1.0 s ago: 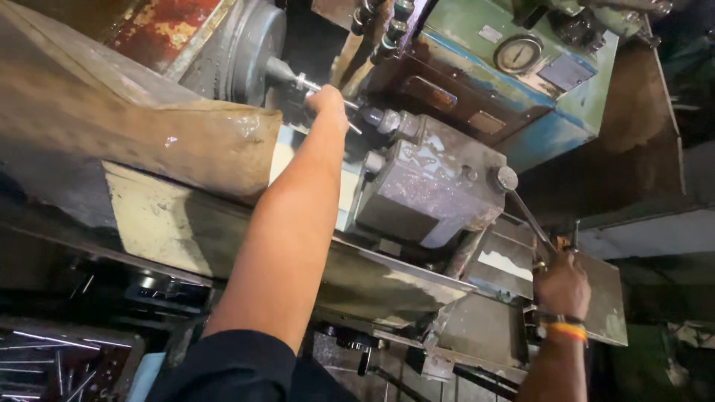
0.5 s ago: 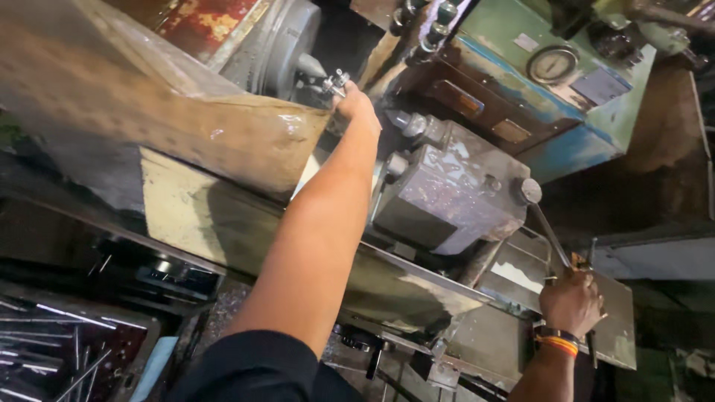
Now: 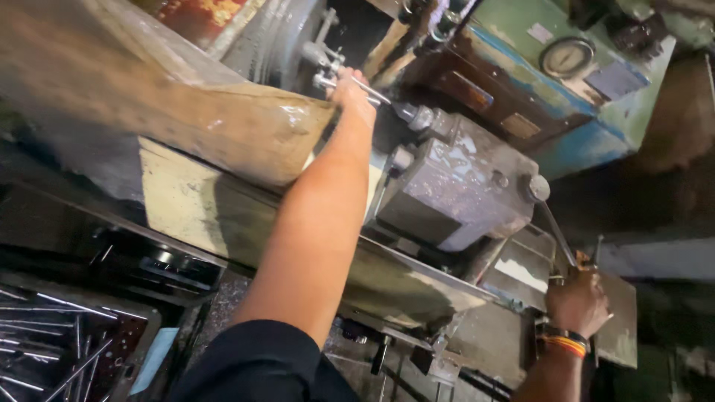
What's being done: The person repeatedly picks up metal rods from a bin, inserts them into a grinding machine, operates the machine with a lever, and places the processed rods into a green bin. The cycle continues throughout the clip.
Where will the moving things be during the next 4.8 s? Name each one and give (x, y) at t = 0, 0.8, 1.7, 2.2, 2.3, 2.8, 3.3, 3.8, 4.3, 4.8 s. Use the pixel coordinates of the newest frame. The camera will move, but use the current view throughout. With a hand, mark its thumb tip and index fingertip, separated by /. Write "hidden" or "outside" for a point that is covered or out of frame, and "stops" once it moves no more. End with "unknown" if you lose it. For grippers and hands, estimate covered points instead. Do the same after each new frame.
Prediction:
steel machine lever: (557, 232) (575, 253) stops
metal rod: (363, 87) (329, 78) hidden hidden hidden hidden hidden hidden hidden hidden
small metal drive clamp: (327, 76) (280, 70) hidden hidden hidden hidden hidden hidden hidden hidden
left hand: (340, 67)/(341, 72) (336, 68)/(337, 71) outside outside outside outside outside outside outside outside
right hand: (561, 288)/(582, 280) (442, 384)/(451, 365) outside outside outside outside outside outside outside outside

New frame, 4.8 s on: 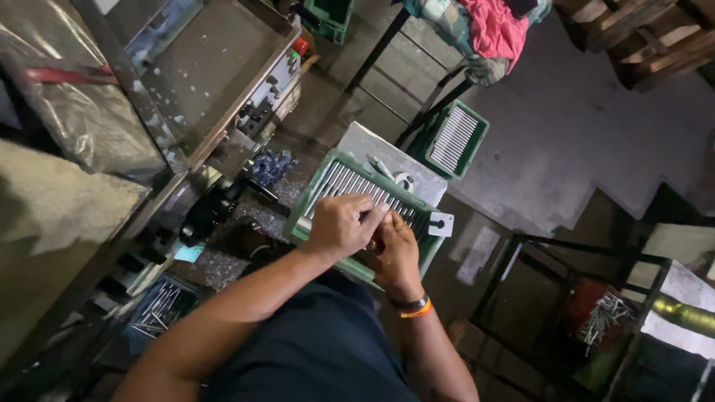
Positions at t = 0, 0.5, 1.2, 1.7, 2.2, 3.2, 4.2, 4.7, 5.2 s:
metal rod: (374, 229) (355, 207) (382, 220) hidden hidden hidden hidden hidden hidden
small metal drive clamp: hidden (347, 197) (201, 248) outside outside outside hidden hidden hidden
left hand: (384, 208)/(367, 219) (345, 164)/(347, 185) (177, 224)/(193, 243) outside outside outside outside outside outside
right hand: (386, 215)/(373, 220) (360, 211)/(363, 220) (371, 235)/(387, 213) (296, 226)/(298, 210) outside outside (141, 318)/(175, 308) (245, 241)/(263, 235) (239, 248)/(255, 242)

